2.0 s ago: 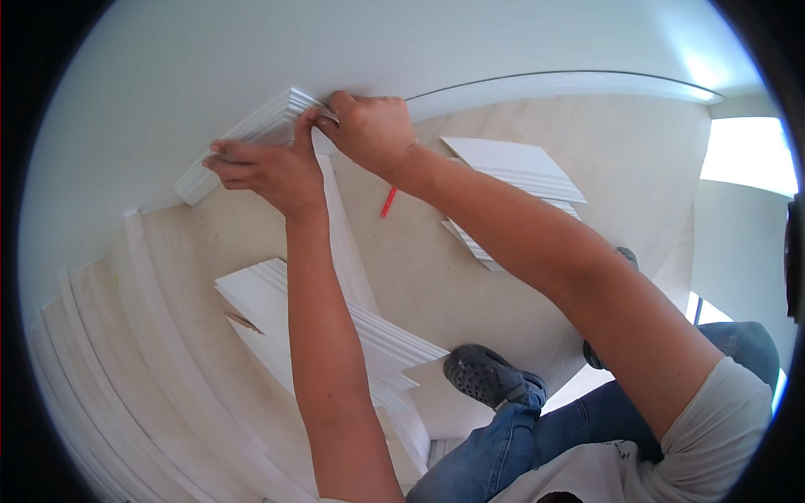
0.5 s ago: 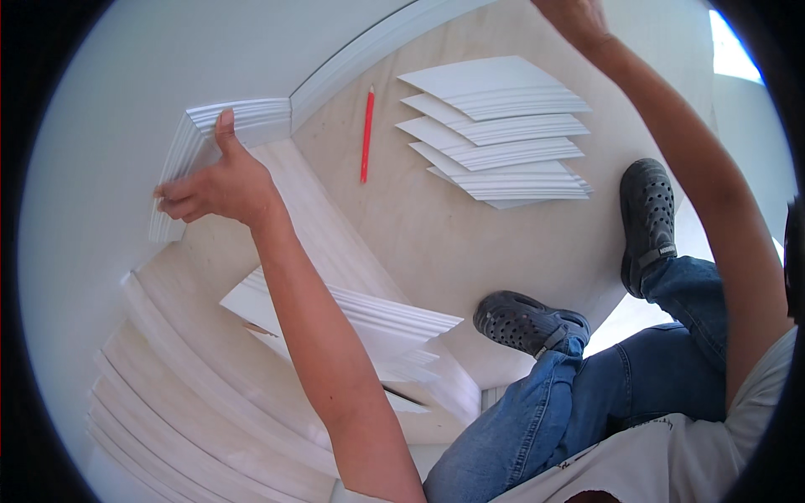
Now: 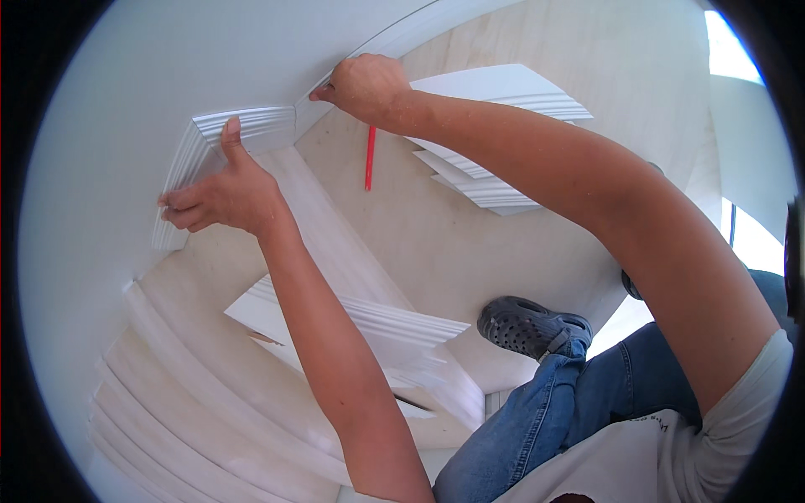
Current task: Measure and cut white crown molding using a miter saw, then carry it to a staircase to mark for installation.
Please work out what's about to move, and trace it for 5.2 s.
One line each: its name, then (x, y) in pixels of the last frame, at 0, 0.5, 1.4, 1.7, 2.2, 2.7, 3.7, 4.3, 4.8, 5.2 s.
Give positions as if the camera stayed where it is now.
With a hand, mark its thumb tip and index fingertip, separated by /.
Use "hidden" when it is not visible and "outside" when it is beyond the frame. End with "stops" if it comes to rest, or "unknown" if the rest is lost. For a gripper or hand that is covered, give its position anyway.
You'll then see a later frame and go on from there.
short white mitered molding piece: (255, 127) (257, 128) (259, 126) (265, 117) (244, 132) (253, 147) (245, 143) (255, 137) (260, 135) (253, 135)
left hand: (241, 115)/(168, 206) (242, 116)/(168, 206) (244, 114)/(171, 207) (253, 103)/(169, 197) (248, 125)/(168, 200) (241, 133)/(168, 195) (220, 161)/(170, 173) (220, 157)/(172, 174) (193, 190)/(158, 214) (225, 140)/(158, 209)
right hand: (315, 101)/(346, 98) (301, 107)/(331, 120) (290, 134)/(312, 131) (311, 126)/(323, 123) (207, 129)/(242, 132) (201, 130)/(246, 139) (199, 102)/(238, 111) (202, 101)/(246, 98) (204, 95)/(249, 93) (198, 100)/(243, 98)

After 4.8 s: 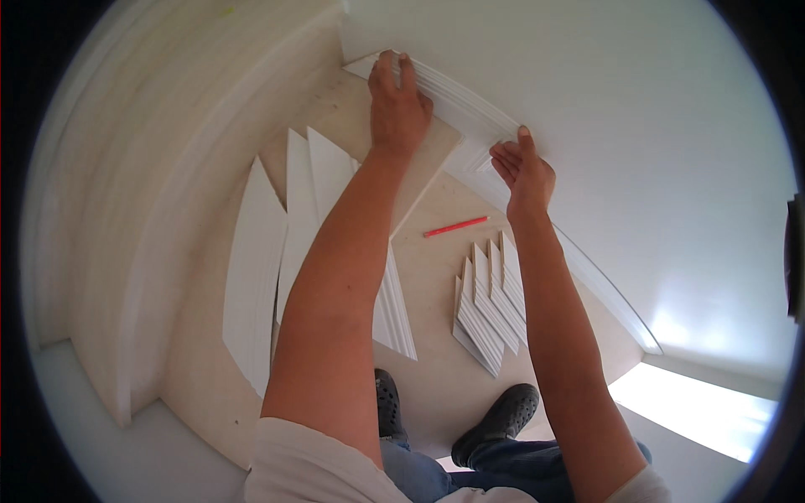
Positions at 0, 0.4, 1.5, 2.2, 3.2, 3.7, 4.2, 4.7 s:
left hand: (417, 93)/(404, 57) (470, 129)/(416, 63) (478, 130)/(473, 95) (482, 133)/(485, 103) (476, 129)/(484, 107) (479, 130)/(479, 101) (479, 130)/(481, 102) (467, 124)/(478, 102)
right hand: (522, 129)/(503, 146) (520, 125)/(502, 144) (503, 145)/(512, 151) (504, 140)/(517, 149) (499, 141)/(510, 149) (504, 150)/(515, 147) (508, 144)/(516, 149) (506, 141)/(514, 147)

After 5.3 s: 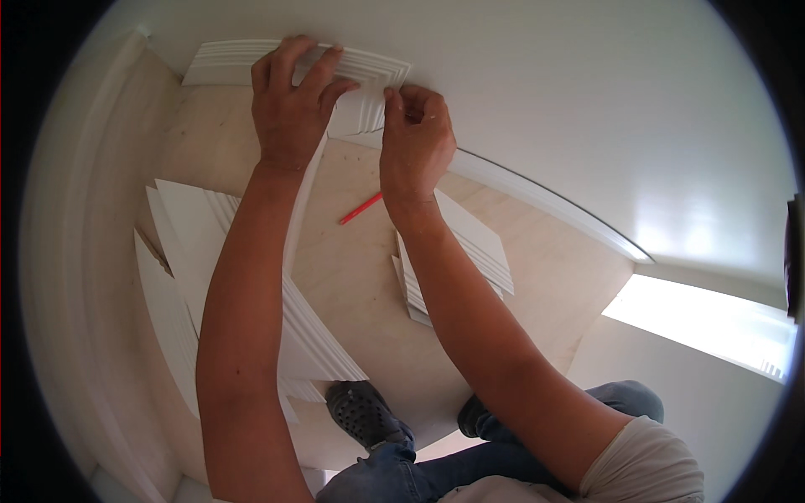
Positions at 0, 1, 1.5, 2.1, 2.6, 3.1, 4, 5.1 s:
long white molding strip: (522, 189) (522, 189) (522, 189) (522, 189) (522, 189) (522, 189) (522, 189) (550, 203)
medium white mitered molding piece: (298, 64) (301, 65) (296, 62) (302, 61) (297, 59) (300, 60) (297, 57) (282, 49)
left hand: (353, 79)/(340, 48) (320, 70)/(307, 42) (320, 69)/(215, 43) (320, 71)/(210, 44) (322, 70)/(214, 47) (363, 85)/(239, 49) (359, 91)/(235, 52) (338, 83)/(223, 45)
right hand: (391, 93)/(405, 96) (366, 98)/(394, 110) (369, 97)/(396, 110) (370, 98)/(398, 111) (367, 99)/(398, 106) (376, 96)/(401, 98) (408, 112)/(398, 98) (494, 170)/(505, 168)

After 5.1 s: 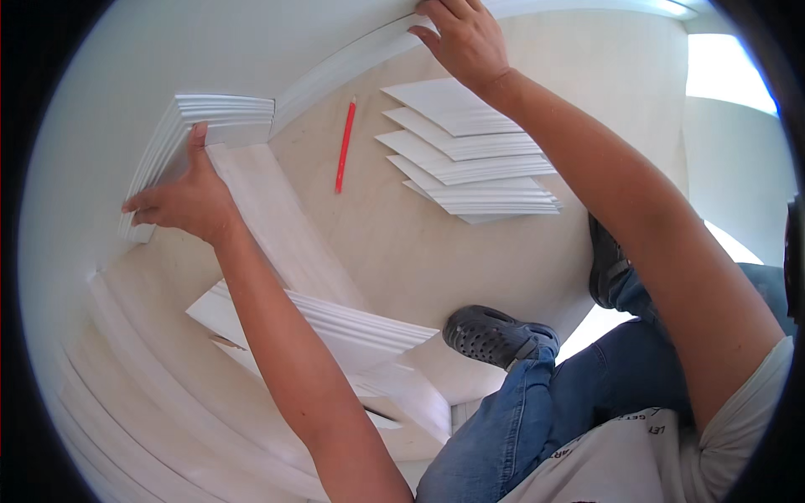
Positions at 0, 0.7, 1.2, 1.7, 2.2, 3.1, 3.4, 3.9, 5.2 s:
long white molding strip: (497, 6) (410, 36) (413, 36) (413, 36) (413, 36) (564, 2) (550, 1) (513, 2) (488, 6)
left hand: (211, 124)/(128, 214) (210, 122)/(127, 213) (210, 120)/(128, 212) (210, 123)/(129, 216) (210, 119)/(130, 212) (197, 153)/(130, 211) (201, 146)/(128, 218) (190, 146)/(133, 202) (209, 119)/(139, 194)
right hand: (421, 23)/(429, 11) (414, 32)/(421, 12) (307, 108)/(323, 103) (270, 124)/(304, 123) (283, 122)/(307, 118) (594, 11)/(608, 6) (575, 5)/outside (581, 2)/outside (418, 147)/(405, 145)

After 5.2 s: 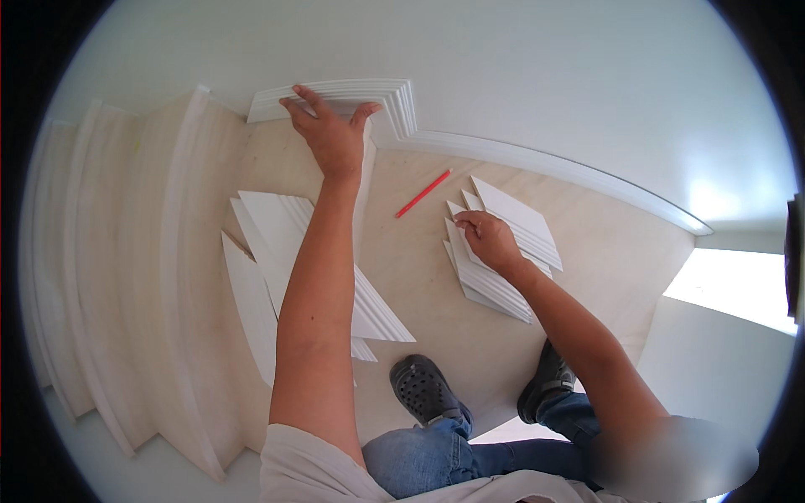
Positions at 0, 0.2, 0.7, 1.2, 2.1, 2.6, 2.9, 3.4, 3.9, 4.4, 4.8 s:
red pencil: (424, 192) (424, 192) (424, 192) (430, 195) (620, 203) (617, 198) (620, 195) (621, 203) (621, 213) (620, 217) (618, 221)
long white molding strip: (566, 170) (566, 170) (566, 170) (566, 170) (576, 171) (571, 172) (573, 172) (570, 183) (559, 203) (559, 209) (558, 215)
left hand: (379, 102)/(295, 90) (375, 102)/(295, 88) (376, 104)/(291, 89) (375, 105)/(290, 89) (375, 101)/(291, 88) (372, 104)/(289, 91) (375, 104)/(289, 90) (374, 103)/(290, 89) (372, 102)/(291, 90) (372, 106)/(312, 82) (382, 111)/(345, 81)
right hand: (468, 226)/(461, 219) (462, 226)/(455, 219) (423, 218)/(416, 207) (418, 213)/(413, 208) (606, 199)/(602, 182) (603, 188)/(602, 172) (608, 184)/(606, 176) (610, 199)/(607, 192) (613, 212)/(612, 209) (609, 217)/(608, 212) (608, 221)/(607, 216)

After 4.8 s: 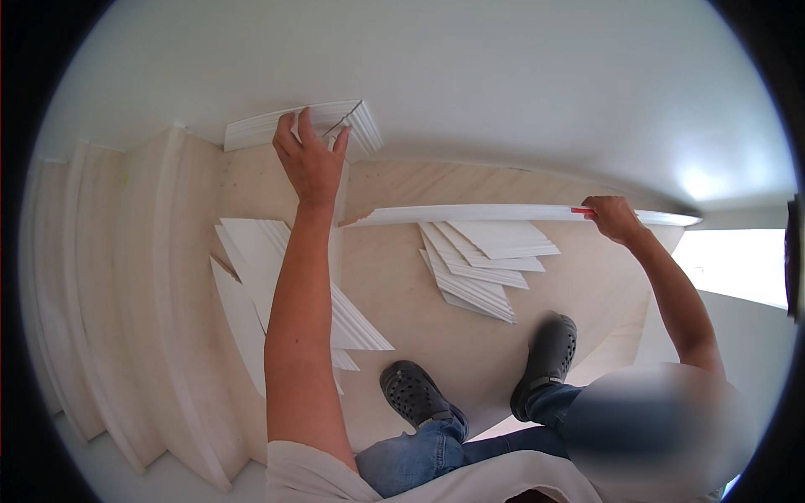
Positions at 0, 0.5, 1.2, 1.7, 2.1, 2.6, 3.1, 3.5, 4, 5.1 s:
red pencil: (599, 213) (599, 215) (600, 216) (598, 215) (603, 211) (631, 202) (698, 297) (754, 376) outside outside
long white molding strip: (535, 213) (537, 215) (538, 216) (538, 214) (537, 215) (542, 193) (643, 275) (618, 211) (707, 356) outside
medium white mitered molding piece: (292, 123) (290, 124) (292, 125) (288, 134) (289, 151) (261, 162) hidden hidden hidden hidden
left hand: (347, 129)/(306, 106) (354, 130)/(325, 104) (348, 130)/(319, 105) (330, 138)/(301, 116) (302, 168)/(295, 152) (281, 202)/(281, 187) (555, 351)/(580, 271) (662, 227)/(654, 130) unknown
right hand: (588, 214)/(587, 208) (588, 216)/(588, 210) (589, 217)/(588, 211) (590, 216)/(591, 211) (597, 215)/(596, 208) (631, 206)/(632, 203) (692, 307)/(698, 300) (741, 394)/(740, 382) (548, 502)/outside outside

